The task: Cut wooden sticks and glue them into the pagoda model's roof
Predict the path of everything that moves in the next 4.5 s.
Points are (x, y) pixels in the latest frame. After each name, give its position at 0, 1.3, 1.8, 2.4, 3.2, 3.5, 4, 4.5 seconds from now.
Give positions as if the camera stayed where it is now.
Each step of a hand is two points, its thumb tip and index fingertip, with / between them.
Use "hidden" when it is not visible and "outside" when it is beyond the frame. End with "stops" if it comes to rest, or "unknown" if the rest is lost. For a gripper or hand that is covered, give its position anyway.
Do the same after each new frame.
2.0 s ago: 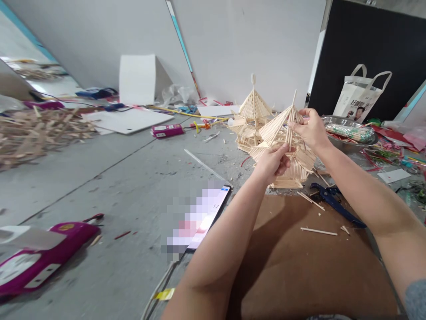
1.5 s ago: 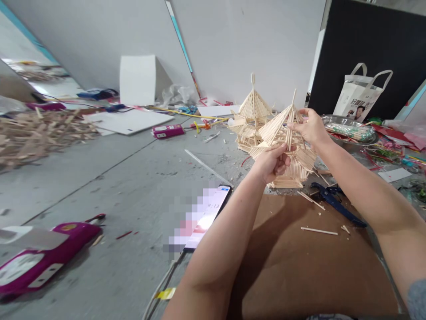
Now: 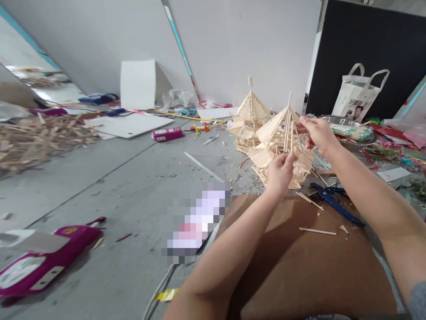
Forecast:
thin wooden stick: (292, 138) (289, 136) (289, 135) (289, 136) (329, 166) (328, 176) (309, 190) (306, 191)
blue ratchet cutter: (331, 199) (331, 199) (331, 199) (331, 199) (331, 199) (331, 199) (334, 191) (344, 172)
left hand: (296, 152)/(297, 161) (294, 151)/(288, 158) (295, 153)/(289, 157) (294, 154)/(290, 155) (326, 180)/(323, 181) (324, 184)/(324, 190) (307, 195)/(308, 201) (314, 200)/(312, 193)
right hand: (297, 116)/(295, 129) (285, 127)/(292, 130) (285, 127)/(292, 129) (287, 128)/(292, 129) (333, 154)/(332, 158) (336, 180)/(334, 182) (342, 199)/(343, 198) (348, 191)/(339, 184)

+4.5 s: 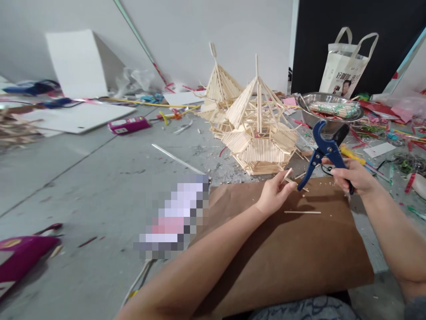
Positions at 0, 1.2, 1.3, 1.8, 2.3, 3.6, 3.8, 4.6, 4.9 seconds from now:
blue ratchet cutter: (326, 151) (309, 169) (305, 173) (303, 178) stops
left hand: (296, 184)/(294, 176) (282, 178)/(284, 182) (282, 179)/(285, 182) (283, 182)/(291, 178) (284, 182)/(291, 177) (284, 180)/(285, 184) (285, 181)/(290, 182) (294, 182)/(293, 194) (291, 180)/(295, 183)
right hand: (330, 171)/(321, 165) (319, 184)/(310, 164) (317, 188)/(305, 168) (315, 191)/(303, 173) (316, 192)/(305, 173) (311, 191)/(304, 177) stops

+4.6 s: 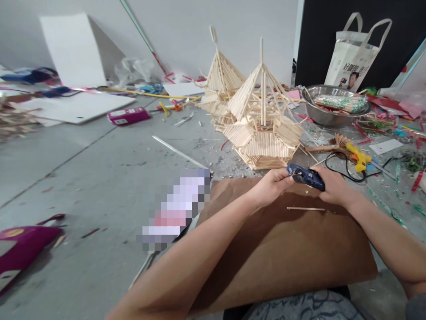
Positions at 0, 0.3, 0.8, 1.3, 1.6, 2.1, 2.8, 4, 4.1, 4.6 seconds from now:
left hand: (299, 178)/(298, 191) (295, 175)/(299, 179) (297, 177)/(301, 180) (298, 181)/(294, 190) (300, 178)/(295, 186) (296, 175)/(300, 178) (298, 180)/(294, 189) (300, 180)/(296, 190) (301, 180)/(296, 190) (295, 176)/(297, 181)

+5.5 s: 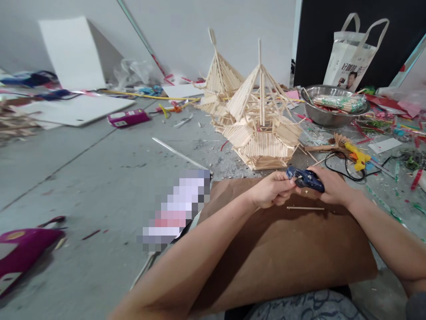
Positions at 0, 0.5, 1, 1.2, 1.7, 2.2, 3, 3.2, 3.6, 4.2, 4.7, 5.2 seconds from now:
thin wooden stick: (296, 179) (290, 174) (290, 174) (295, 178) (294, 179) (291, 175) (287, 170) (289, 171) (292, 176) (287, 172) (293, 180) (293, 176)
left hand: (298, 183)/(295, 192) (299, 177)/(296, 185) (300, 178)/(297, 185) (300, 182)/(295, 191) (298, 185)/(295, 194) (297, 179)/(295, 187) (291, 176)/(293, 181) (298, 176)/(297, 184) (300, 180)/(293, 189) (296, 174)/(296, 179) (298, 185)/(293, 195) (301, 182)/(298, 193)

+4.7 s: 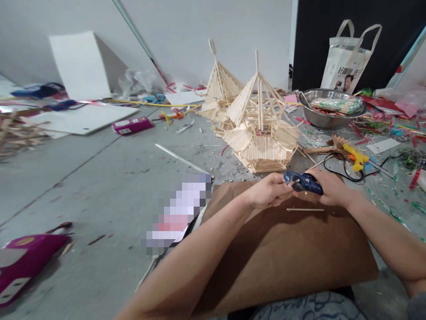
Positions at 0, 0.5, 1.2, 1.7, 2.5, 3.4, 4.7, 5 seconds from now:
thin wooden stick: (292, 182) (292, 178) (275, 158) (279, 136) (274, 124) (260, 107) stops
blue ratchet cutter: (305, 182) (306, 177) (318, 172) (322, 184) stops
left hand: (296, 186)/(292, 197) (299, 184)/(297, 195) (279, 159)/(284, 160) (284, 143)/(284, 147) (271, 152)/(270, 163) (270, 123)/(265, 135) (269, 122)/(264, 132) (271, 125)/(266, 133)
right hand: (312, 194)/(303, 178) (313, 190)/(308, 175) (322, 181)/(319, 165) (309, 152)/(308, 148) (276, 103)/(282, 108) (263, 96)/(271, 92) (259, 96)/(270, 85) (261, 98)/(270, 85)

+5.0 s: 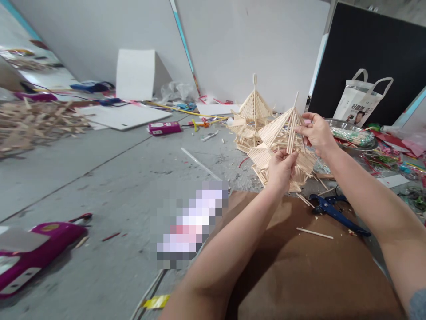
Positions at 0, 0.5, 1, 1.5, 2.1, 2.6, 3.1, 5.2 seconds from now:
thin wooden stick: (293, 136) (293, 136) (293, 136) (293, 136) (293, 136) (293, 135) (296, 142) (276, 129)
left hand: (300, 151)/(292, 156) (299, 150)/(291, 157) (298, 151)/(292, 156) (298, 149)/(291, 158) (300, 153)/(293, 156) (298, 147)/(291, 158) (300, 153)/(292, 162) (282, 142)/(281, 153)
right hand: (293, 127)/(302, 118) (293, 126)/(303, 118) (292, 126)/(303, 118) (291, 126)/(304, 118) (294, 127)/(302, 118) (296, 124)/(305, 115) (351, 175)/(355, 176) (370, 153)/outside

